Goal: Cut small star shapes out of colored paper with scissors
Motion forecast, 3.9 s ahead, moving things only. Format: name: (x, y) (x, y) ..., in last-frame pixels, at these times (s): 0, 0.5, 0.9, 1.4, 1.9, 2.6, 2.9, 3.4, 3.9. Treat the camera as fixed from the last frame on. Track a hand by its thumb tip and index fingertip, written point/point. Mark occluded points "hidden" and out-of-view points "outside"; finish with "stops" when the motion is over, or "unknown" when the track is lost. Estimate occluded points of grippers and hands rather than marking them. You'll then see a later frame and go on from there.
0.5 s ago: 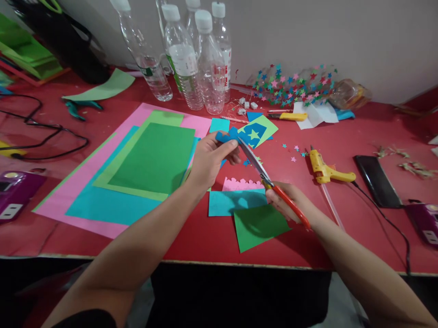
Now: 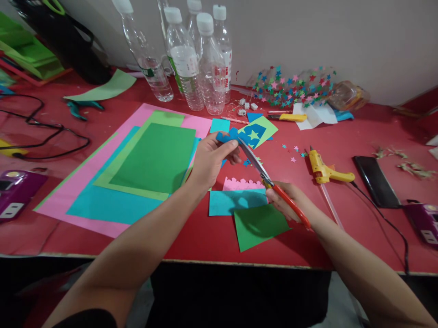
left hand: (238, 142)/(233, 145) (236, 141)/(231, 142) (242, 145)/(238, 148) (244, 146)/(239, 148) (248, 147)/(240, 151) (242, 143)/(240, 144) (236, 139)/(230, 143) (238, 142)/(237, 143) (237, 143)/(237, 144)

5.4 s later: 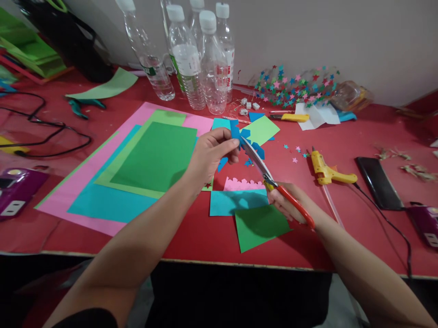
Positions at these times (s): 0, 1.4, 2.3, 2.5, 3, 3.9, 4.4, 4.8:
blue paper with star cutouts: (243, 141) (248, 138) (249, 140) (246, 141) (241, 129) (240, 136) stops
left hand: (239, 142)/(232, 146) (242, 145)/(239, 149) (244, 147)/(242, 150) (241, 144)/(236, 149) (241, 141)/(236, 145) (237, 138)/(237, 145) (236, 139)/(236, 146) (237, 141)/(236, 149)

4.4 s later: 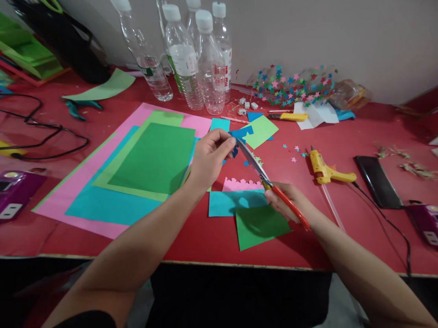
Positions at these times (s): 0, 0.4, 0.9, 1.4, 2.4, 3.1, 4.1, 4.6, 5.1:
left hand: (234, 139)/(234, 146) (235, 141)/(234, 149) (236, 142)/(234, 150) (233, 141)/(232, 145) (241, 146)/(235, 151) (242, 147)/(237, 151) (235, 138)/(235, 143) stops

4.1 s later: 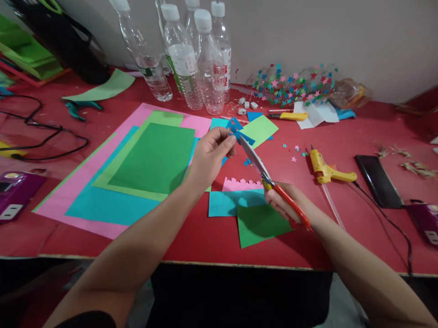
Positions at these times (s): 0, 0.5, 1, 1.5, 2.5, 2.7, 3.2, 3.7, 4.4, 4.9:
red-handled scissors: (268, 180) (269, 180) (268, 181) (267, 181) (267, 181) (267, 181) (265, 182) (264, 183) (268, 181) (278, 172)
blue paper with star cutouts: (237, 131) (238, 133) (239, 133) (238, 134) (238, 134) (243, 137) (244, 139) (241, 144) (241, 146) (259, 173)
left hand: (235, 138)/(235, 142) (236, 140)/(235, 144) (236, 141)/(234, 144) (237, 143)/(235, 146) (235, 142)/(233, 144) (237, 143)/(235, 144) (238, 145)/(236, 147) (241, 146)/(237, 150) (241, 146)/(236, 149) (259, 169)/(254, 171)

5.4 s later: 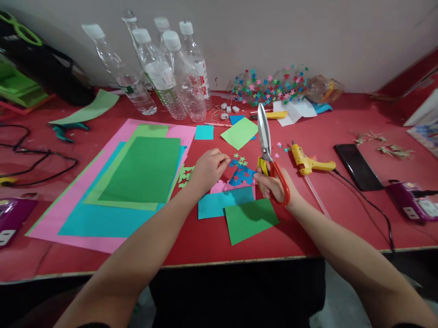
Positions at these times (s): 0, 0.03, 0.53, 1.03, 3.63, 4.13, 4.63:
red-handled scissors: (267, 160) (268, 159) (267, 158) (265, 160) (277, 157) (264, 163) (257, 171)
blue paper with star cutouts: (241, 175) (242, 175) (202, 168) (205, 166) (182, 170) stops
small dark green paper rectangle: (250, 220) (250, 220) (250, 220) (250, 220) (236, 185) (223, 162) (209, 150)
left hand: (232, 160)/(231, 164) (232, 160)/(231, 164) (208, 161)/(208, 161) (219, 175)/(219, 163) (248, 181)/(249, 176) (232, 160)/(231, 158) (216, 146)/(217, 148)

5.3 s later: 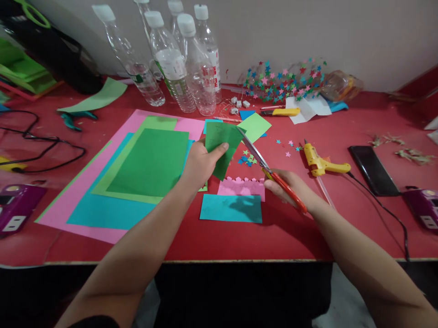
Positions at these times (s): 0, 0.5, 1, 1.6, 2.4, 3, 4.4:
small dark green paper rectangle: (223, 147) (224, 148) (222, 148) (221, 148) (220, 150) (236, 160) (225, 166)
left hand: (231, 143)/(230, 145) (232, 144)/(231, 144) (231, 145)/(229, 145) (230, 147)/(227, 148) (231, 147)/(229, 146) (239, 148)/(241, 146) (233, 151)/(234, 148)
right hand: (260, 186)/(276, 189) (259, 184)/(274, 189) (260, 183)/(276, 190) (261, 182)/(275, 190) (260, 182)/(274, 188) (262, 180)/(269, 196) unknown

